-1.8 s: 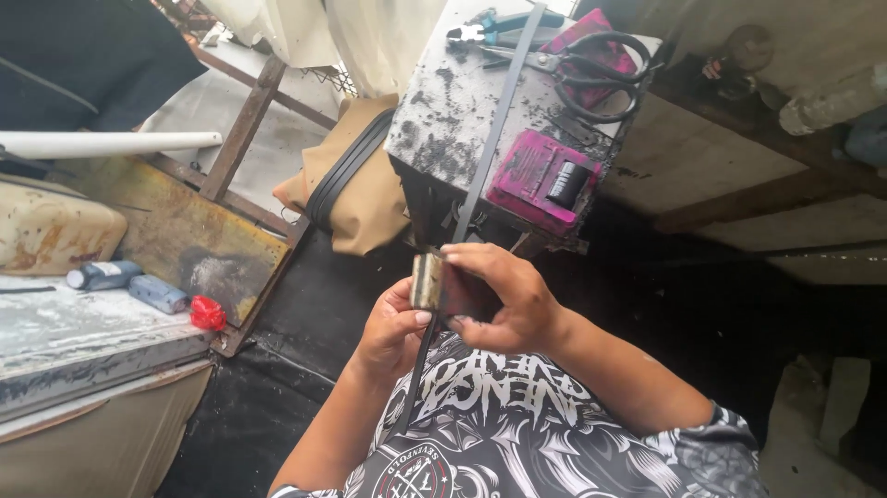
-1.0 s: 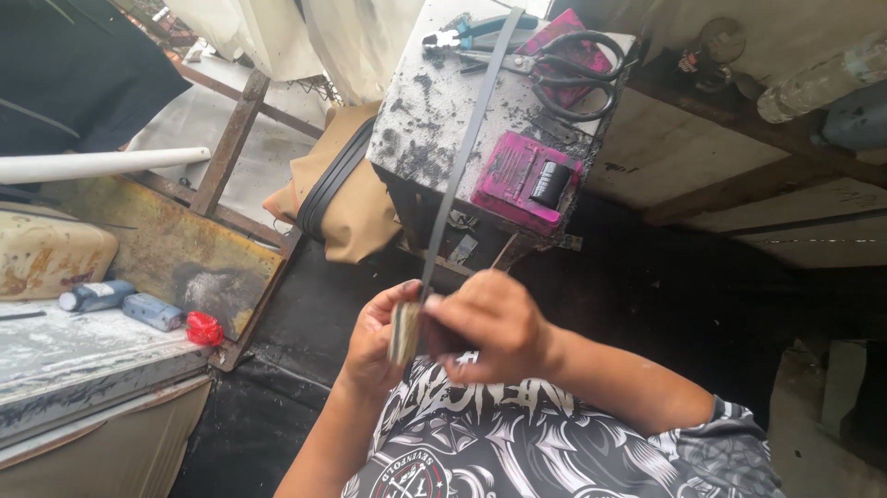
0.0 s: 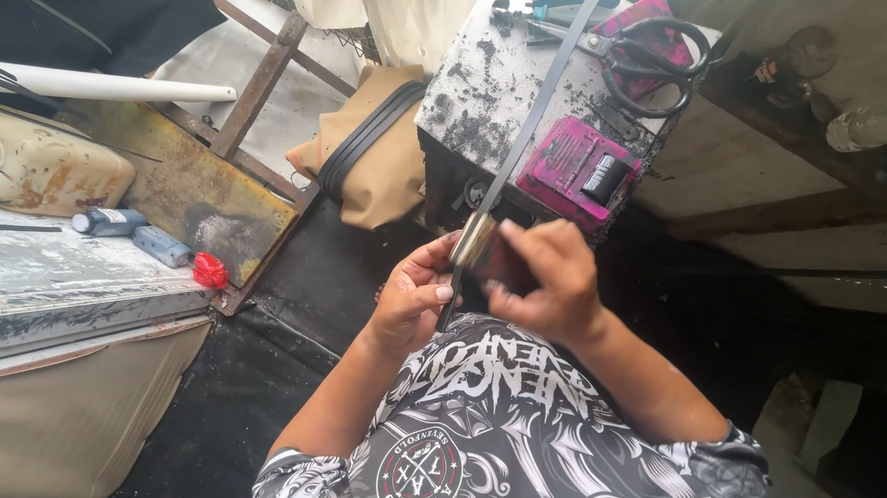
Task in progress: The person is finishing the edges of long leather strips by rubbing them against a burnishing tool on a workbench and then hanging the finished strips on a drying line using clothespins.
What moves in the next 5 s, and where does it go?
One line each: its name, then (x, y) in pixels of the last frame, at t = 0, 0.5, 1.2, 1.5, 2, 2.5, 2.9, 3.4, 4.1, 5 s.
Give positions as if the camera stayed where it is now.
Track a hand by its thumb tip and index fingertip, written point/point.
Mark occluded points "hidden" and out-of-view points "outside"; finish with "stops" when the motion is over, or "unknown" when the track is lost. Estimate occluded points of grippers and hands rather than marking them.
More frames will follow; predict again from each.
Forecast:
long black leather strip: (491, 198) (465, 212) (506, 180) (556, 189) (654, 154) (537, 59) (431, 250) (433, 320) (524, 271) (509, 65)
reddish-brown burnishing block: (488, 253) (450, 323) (493, 46) stops
left hand: (454, 290)/(462, 231) (444, 280)/(448, 229) (440, 291)/(457, 260) (525, 265)/(540, 218) outside outside (243, 169)/(235, 154) (454, 131)/(451, 49) (517, 251)/(547, 241) (421, 7)/outside
right hand: (486, 289)/(495, 240) (466, 338)/(456, 282) (485, 279)/(438, 244) (528, 298)/(509, 292) (671, 374)/(701, 337) (843, 325)/(884, 333) (657, 373)/(662, 351) (479, 333)/(469, 335) (553, 271)/(534, 266) (624, 152)/(616, 146)

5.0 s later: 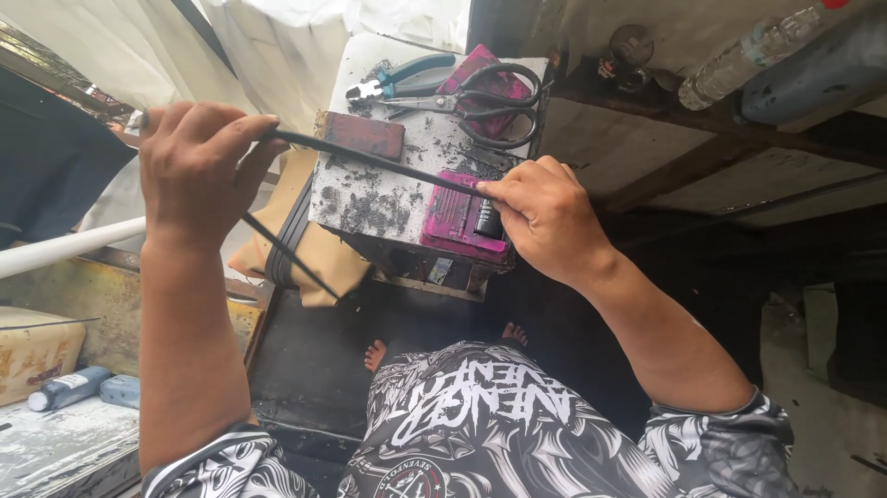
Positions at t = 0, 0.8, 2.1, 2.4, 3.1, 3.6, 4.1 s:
long black leather strip: (367, 159) (461, 208) (488, 215) (491, 215) (522, 225) (546, 233) (582, 241)
left hand: (275, 135)/(275, 123) (451, 206)/(456, 202) (471, 210)/(475, 209) stops
right hand: (495, 197)/(486, 195) (482, 209)/(475, 213) (542, 224)/(533, 226) (573, 230)/(566, 234) (658, 257)/(652, 259) (715, 274)/(711, 272) (779, 288)/(775, 285)

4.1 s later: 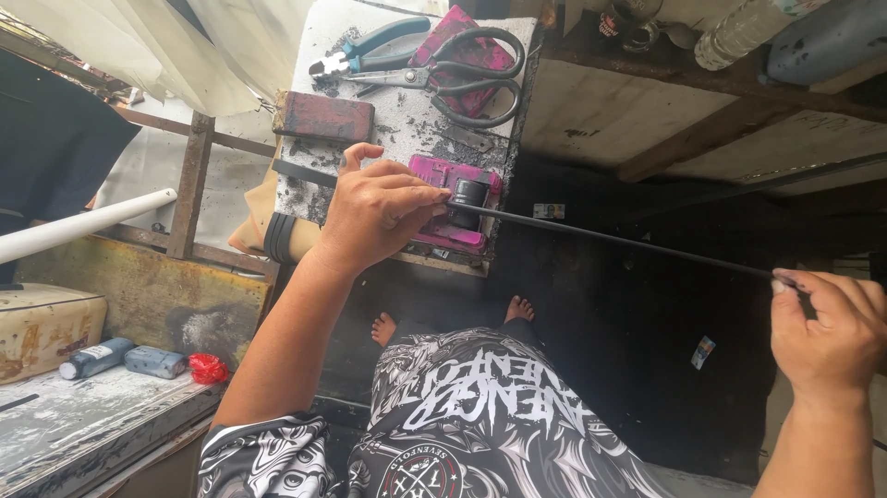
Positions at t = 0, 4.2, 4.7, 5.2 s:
long black leather strip: (568, 230) (666, 298) (697, 333) (770, 350)
left hand: (445, 201)/(446, 201) (438, 206)/(447, 205) (530, 229)/(534, 226) (680, 210)/(675, 217)

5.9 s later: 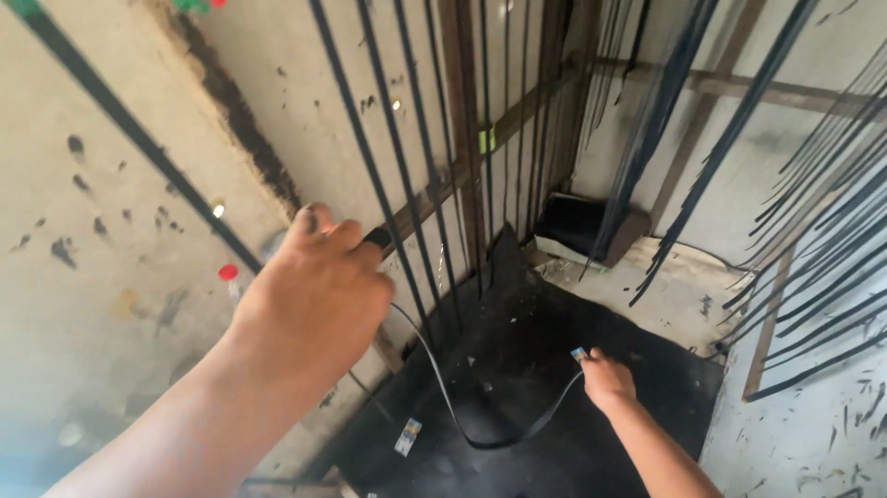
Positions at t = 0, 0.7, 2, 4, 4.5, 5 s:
long black leather strip: (478, 444) (650, 292) (669, 231) (836, 200) outside outside
left hand: (349, 292)/(354, 309) (638, 158)/(622, 171) (525, 357)/(527, 359) (572, 293)/(579, 278) outside unknown
right hand: (594, 371)/(584, 367) (646, 208)/(646, 195) (779, 103)/(768, 106) outside outside outside

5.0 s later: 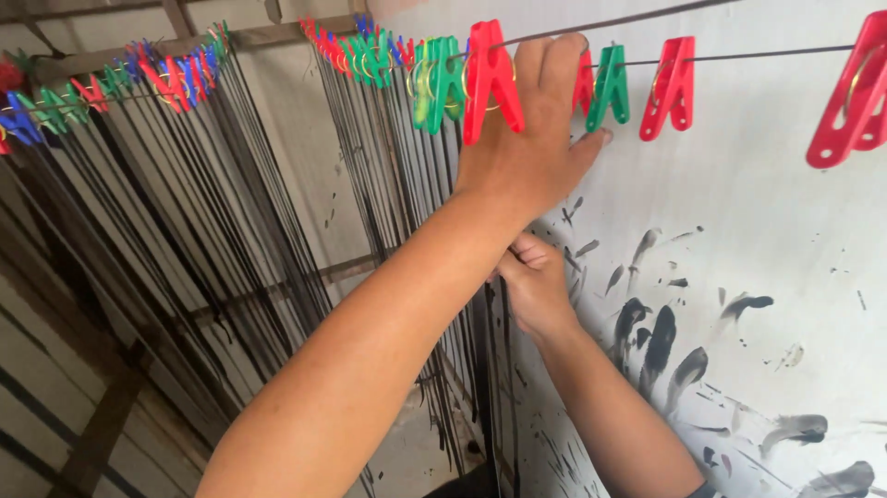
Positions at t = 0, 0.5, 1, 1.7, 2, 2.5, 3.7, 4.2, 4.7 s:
long black leather strip: (502, 367) (512, 321) (534, 303) (545, 302) (548, 299) (546, 294) (533, 286) (526, 287) (531, 283)
red clothespin: (583, 80) (557, 70) (533, 85) (536, 94) (534, 95) (547, 68) (514, 64) stops
left hand: (583, 135)/(576, 57) (493, 95)/(544, 59) (492, 63)/(512, 61) (510, 64)/(521, 68) (512, 74)/(523, 71) (524, 48)/(544, 15) (506, 46)/(508, 65) (515, 58)/(498, 56) (511, 417)/(521, 340)
right hand: (490, 252)/(491, 264) (522, 212)/(525, 203) (536, 184)/(537, 170) (538, 171)/(542, 164) (538, 170)/(538, 156) (537, 166)/(528, 151) (551, 281)/(525, 274) (552, 291)/(531, 276) (561, 295)/(535, 289)

